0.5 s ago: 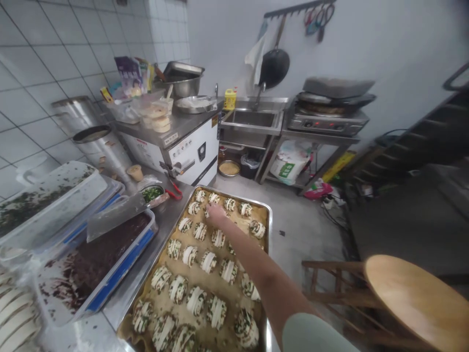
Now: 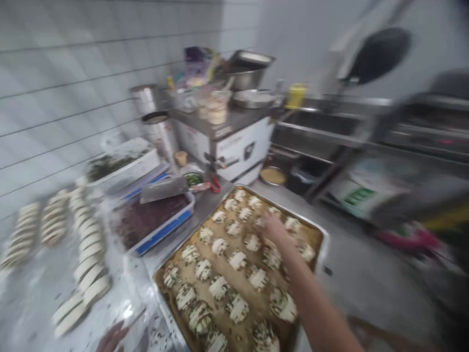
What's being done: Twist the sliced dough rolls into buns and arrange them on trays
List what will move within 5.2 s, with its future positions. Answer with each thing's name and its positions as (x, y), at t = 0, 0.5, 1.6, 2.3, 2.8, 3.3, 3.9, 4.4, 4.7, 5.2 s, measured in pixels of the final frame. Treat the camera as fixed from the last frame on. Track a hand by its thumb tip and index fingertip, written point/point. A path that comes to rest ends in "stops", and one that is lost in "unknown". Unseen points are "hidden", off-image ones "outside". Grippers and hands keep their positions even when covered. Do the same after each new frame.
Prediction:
herb-filled dough roll: (71, 321) (71, 321) (68, 313) outside stops
herb-filled dough roll: (97, 290) (97, 290) (96, 282) (109, 303) stops
herb-filled dough roll: (67, 309) (67, 309) (67, 309) (67, 309) (67, 303) (43, 318) stops
wooden chopstick: (132, 325) (132, 325) (132, 325) (132, 325) (132, 325) (134, 329) (132, 290) (134, 294) (123, 271) (128, 267)
right hand: (255, 224)/(259, 213) (163, 289)/(165, 282) (78, 289)/(87, 280) (88, 278)/(97, 268) (75, 277)/(90, 270) (110, 335)/(111, 330) (114, 285)/(115, 289) (122, 281)/(119, 287) (106, 263)/(105, 264) (109, 259)/(113, 259)

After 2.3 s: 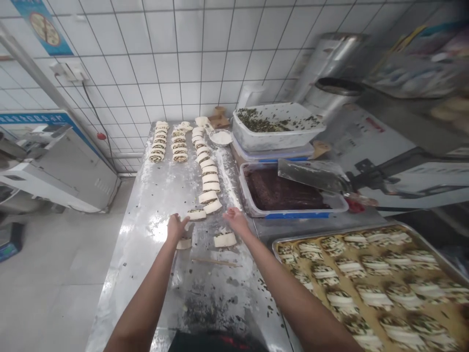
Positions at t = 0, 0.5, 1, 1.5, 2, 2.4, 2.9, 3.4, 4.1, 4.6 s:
herb-filled dough roll: (196, 214) (197, 218) (184, 218) stops
herb-filled dough roll: (213, 207) (211, 210) (219, 214) stops
wooden chopstick: (214, 261) (214, 261) (217, 263) (223, 237) (221, 240) (220, 218) (218, 216) (196, 213) (188, 216) (183, 224)
left hand: (188, 217)/(181, 218) (194, 215)/(187, 214) (201, 264)/(203, 262) (211, 242)/(211, 244) (210, 240)/(208, 242) (208, 218)/(207, 218) (207, 213)/(206, 216) (181, 213)/(180, 214) (169, 215)/(170, 216) (163, 227)/(164, 226)
right hand: (224, 215)/(227, 210) (210, 205)/(217, 207) (240, 269)/(239, 266) (247, 236)/(244, 239) (246, 236)/(241, 237) (244, 214)/(238, 213) (234, 209)/(233, 210) (218, 210)/(213, 211) (199, 209)/(199, 212) (200, 219)/(196, 220)

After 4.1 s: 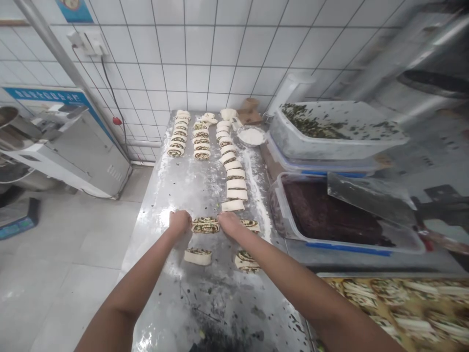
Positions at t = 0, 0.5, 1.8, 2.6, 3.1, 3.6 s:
herb-filled dough roll: (198, 257) (198, 257) (198, 257) (241, 297) outside outside
wooden chopstick: (205, 224) (202, 239) (207, 297) hidden hidden (240, 339)
left hand: (187, 223)/(188, 224) (182, 240)/(182, 238) (182, 265)/(179, 264) (245, 325)/(245, 310) outside outside
right hand: (223, 221)/(221, 224) (228, 238)/(222, 238) (240, 297)/(233, 297) (259, 331)/(263, 293) outside unknown

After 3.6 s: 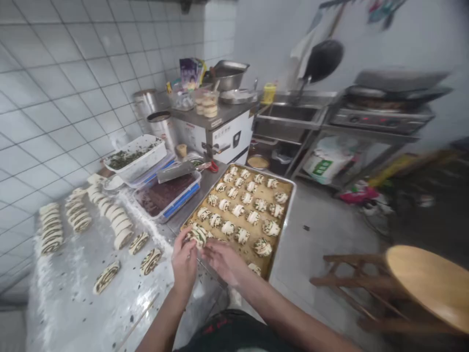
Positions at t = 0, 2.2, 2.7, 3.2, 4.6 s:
herb-filled dough roll: (150, 261) (150, 261) (150, 259) (149, 259) (308, 200)
left hand: (196, 247)/(198, 243) (138, 272)/(136, 268) unknown

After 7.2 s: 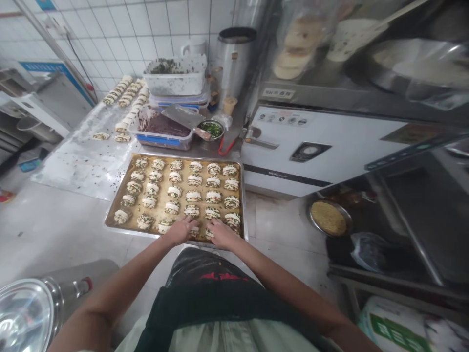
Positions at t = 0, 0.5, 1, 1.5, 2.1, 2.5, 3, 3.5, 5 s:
left hand: (189, 234)/(200, 224) (192, 236)/(201, 224) (198, 227)/(202, 220) (177, 225)/(179, 221) (172, 225)/(174, 219) (145, 212)/(148, 206) (120, 178)/(118, 175) (125, 193)/(125, 191) (132, 203)/(129, 189)
right hand: (212, 237)/(207, 229) (220, 226)/(216, 219) (233, 204)/(226, 201) (232, 207)/(224, 196) (235, 219)/(225, 215) (233, 220)/(223, 210) (239, 200)/(236, 197) (260, 209)/(255, 205) (206, 210)/(205, 209)

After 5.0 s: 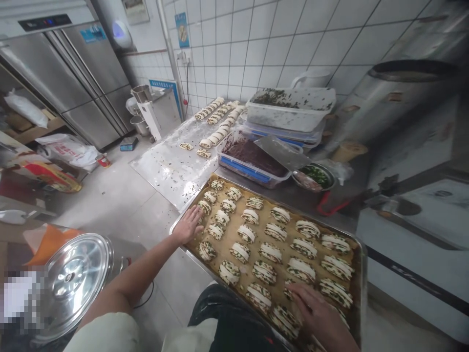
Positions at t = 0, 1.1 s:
left hand: (201, 229)/(201, 213) (190, 220)/(195, 215)
right hand: (293, 295)/(286, 289) (211, 216)/(209, 210)

